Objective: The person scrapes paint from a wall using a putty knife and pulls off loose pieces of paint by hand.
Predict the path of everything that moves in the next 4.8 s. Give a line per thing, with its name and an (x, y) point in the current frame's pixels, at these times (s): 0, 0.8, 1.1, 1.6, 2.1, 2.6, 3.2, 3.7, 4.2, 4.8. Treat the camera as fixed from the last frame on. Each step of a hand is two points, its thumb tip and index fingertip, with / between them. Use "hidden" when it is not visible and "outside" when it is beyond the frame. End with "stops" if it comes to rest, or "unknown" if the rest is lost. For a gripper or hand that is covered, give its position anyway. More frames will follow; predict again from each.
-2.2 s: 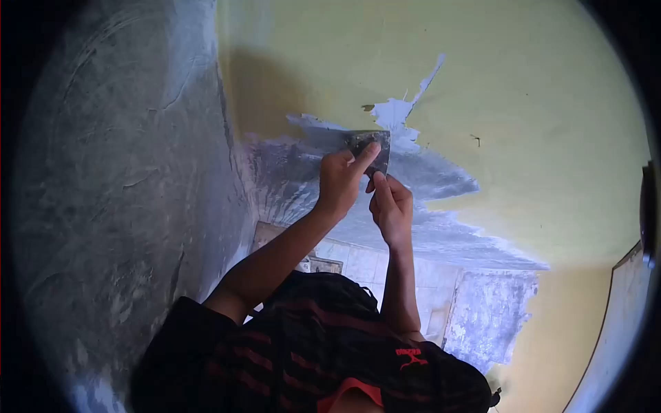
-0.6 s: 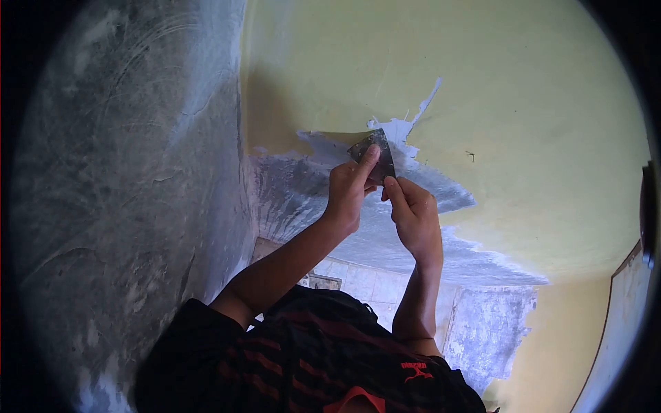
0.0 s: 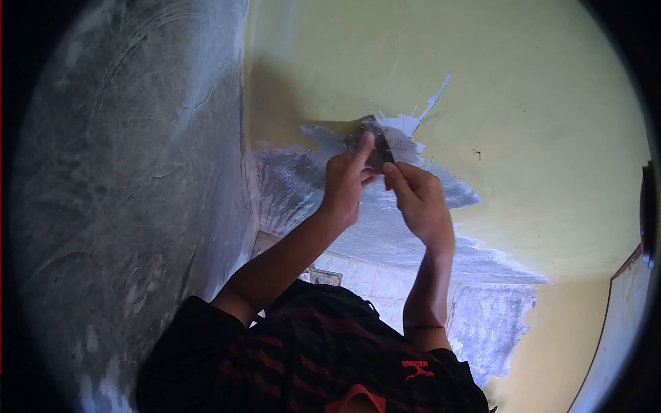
metal putty knife: (379, 155) (408, 174) (399, 171) (387, 175) (358, 178) (356, 174) (359, 174) (362, 171) (359, 171) (359, 165)
left hand: (369, 137)/(380, 155) (394, 155)/(411, 170) (384, 155)/(402, 168) (378, 156)/(389, 172) (356, 161)/(343, 190) (356, 161)/(339, 189) (363, 160)/(344, 188) (363, 156)/(347, 184) (359, 157)/(343, 184) (364, 151)/(341, 179)
right hand: (393, 169)/(395, 188) (422, 189)/(420, 197) (412, 185)/(414, 197) (397, 192)/(398, 201) (365, 189)/(356, 203) (362, 185)/(350, 199) (362, 188)/(349, 201) (365, 183)/(353, 198) (361, 185)/(350, 200) (360, 179)/(348, 195)

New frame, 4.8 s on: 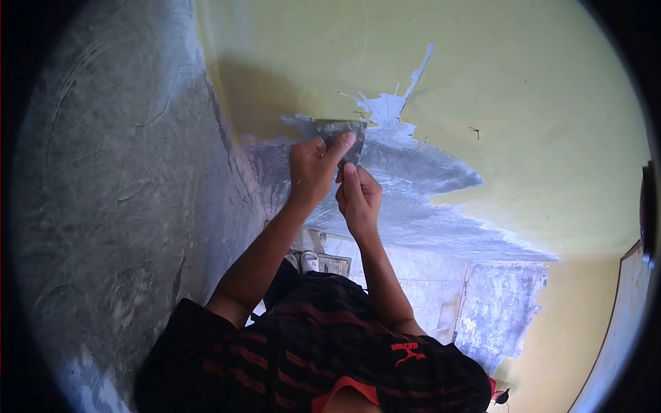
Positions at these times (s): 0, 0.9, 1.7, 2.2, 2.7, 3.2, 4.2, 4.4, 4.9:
metal putty knife: (347, 152) (348, 153) (352, 154) (354, 158) (356, 155) (353, 141) (358, 152) stops
left hand: (350, 136)/(328, 168) (348, 136)/(333, 167) (354, 138)/(340, 168) (355, 142)/(332, 172) (357, 142)/(337, 171) (353, 126)/(330, 158) (363, 137)/(337, 169) stops
right hand: (349, 166)/(339, 184) (351, 167)/(341, 184) (357, 166)/(344, 183) (356, 170)/(346, 189) (360, 170)/(349, 188) (358, 155)/(348, 176) (360, 166)/(351, 189) stops

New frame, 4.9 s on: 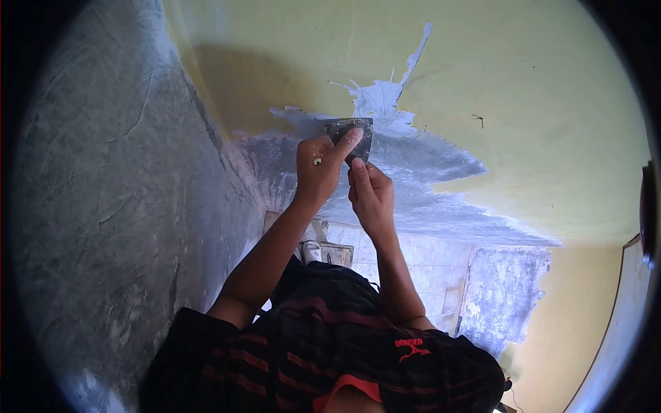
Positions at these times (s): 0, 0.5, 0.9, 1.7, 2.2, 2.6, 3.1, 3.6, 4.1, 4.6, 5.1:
metal putty knife: (355, 147) (355, 145) (358, 141) (374, 156) (372, 152) (372, 156) (368, 155) (360, 154) (358, 149) (349, 149) (345, 149)
left hand: (357, 132)/(332, 165) (356, 131)/(332, 164) (357, 128)/(335, 161) (354, 136)/(369, 156) (351, 130)/(369, 150) (350, 135)/(364, 154) (347, 135)/(363, 154) (340, 136)/(354, 155) (337, 135)/(353, 155) (333, 135)/(346, 155) (325, 134)/(341, 153)
right hand: (359, 159)/(350, 181) (359, 157)/(348, 181) (360, 158)/(354, 182) (389, 186)/(392, 174) (388, 177)/(392, 164) (389, 182)/(391, 169) (383, 182)/(386, 171) (376, 180)/(379, 170) (377, 175)/(379, 166) (362, 171)/(365, 162) (360, 174)/(362, 166)

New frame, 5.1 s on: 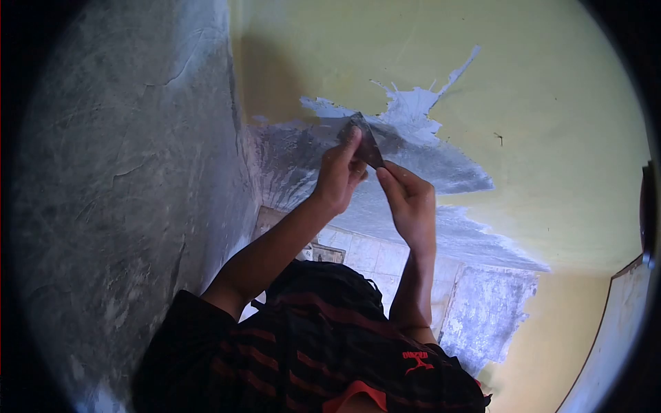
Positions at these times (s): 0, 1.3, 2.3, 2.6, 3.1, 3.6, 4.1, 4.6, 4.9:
metal putty knife: (369, 149) (351, 143) (337, 129) (343, 136) (329, 132) (314, 133) (303, 118) (296, 115) (297, 108)
left hand: (350, 132)/(362, 153) (329, 124)/(344, 143) (317, 117)/(333, 132) (322, 123)/(341, 136) (315, 117)/(330, 132) (304, 110)/(309, 127) (295, 93)/(304, 109) (293, 89)/(301, 100) (295, 82)/(300, 95)
right hand: (382, 175)/(383, 168) (363, 167)/(363, 158) (352, 153)/(353, 148) (357, 158)/(357, 154) (342, 154)/(344, 150) (323, 153)/(314, 159) (314, 142)/(302, 139) (306, 138)/(291, 143) (307, 133)/(289, 138)

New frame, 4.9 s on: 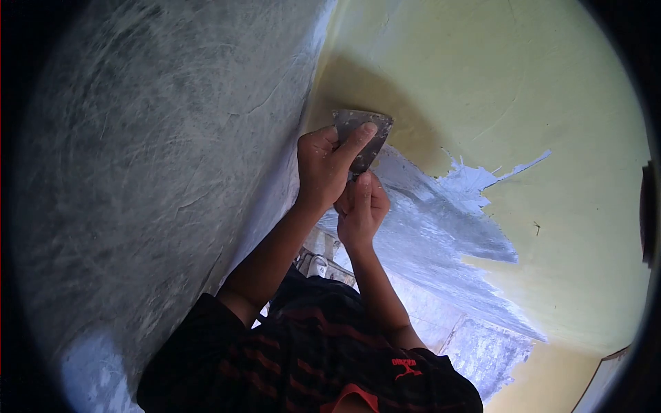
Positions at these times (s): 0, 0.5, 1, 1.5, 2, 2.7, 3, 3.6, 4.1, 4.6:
metal putty knife: (362, 151) (363, 163) (380, 140) (380, 138) (390, 178) (449, 209) (447, 211) (435, 211) (443, 217) (440, 208)
left hand: (368, 126)/(369, 139) (367, 139)/(363, 160) (392, 112)/(392, 126) (392, 104)/(392, 117) (393, 154)/(392, 172) (435, 181)/(443, 207) (434, 184)/(443, 210) (426, 187)/(429, 208) (431, 189)/(435, 211) (429, 182)/(435, 210)
right hand: (365, 177)/(346, 176) (371, 186)/(355, 176) (386, 169)/(364, 167) (383, 169)/(362, 181) (395, 205)/(381, 205) (454, 240)/(457, 226) (448, 242)/(453, 231) (437, 239)/(442, 228) (446, 243)/(449, 233) (449, 240)/(452, 229)

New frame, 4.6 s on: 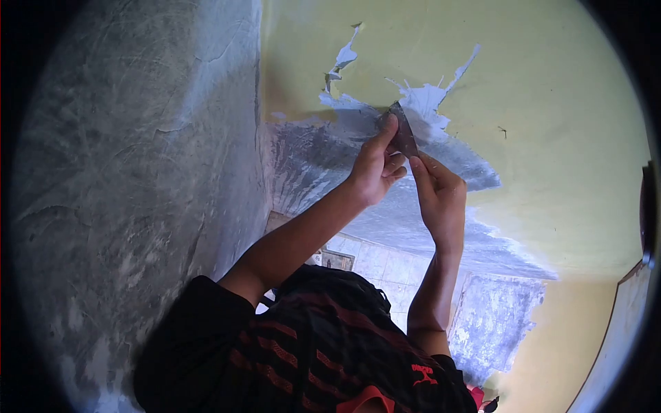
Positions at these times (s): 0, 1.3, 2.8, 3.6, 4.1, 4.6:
metal putty knife: (404, 138) (396, 144) (389, 144) (389, 144) (376, 163) (355, 141)
left hand: (386, 118)/(400, 143) (382, 125)/(390, 147) (375, 125)/(382, 146) (376, 129)/(383, 151) (374, 141)/(369, 157) (354, 164)/(366, 156)
right hand: (421, 164)/(422, 155) (408, 166)/(409, 158) (402, 165)/(403, 162) (399, 163)/(399, 160) (376, 185)/(369, 176) (378, 177)/(380, 167)

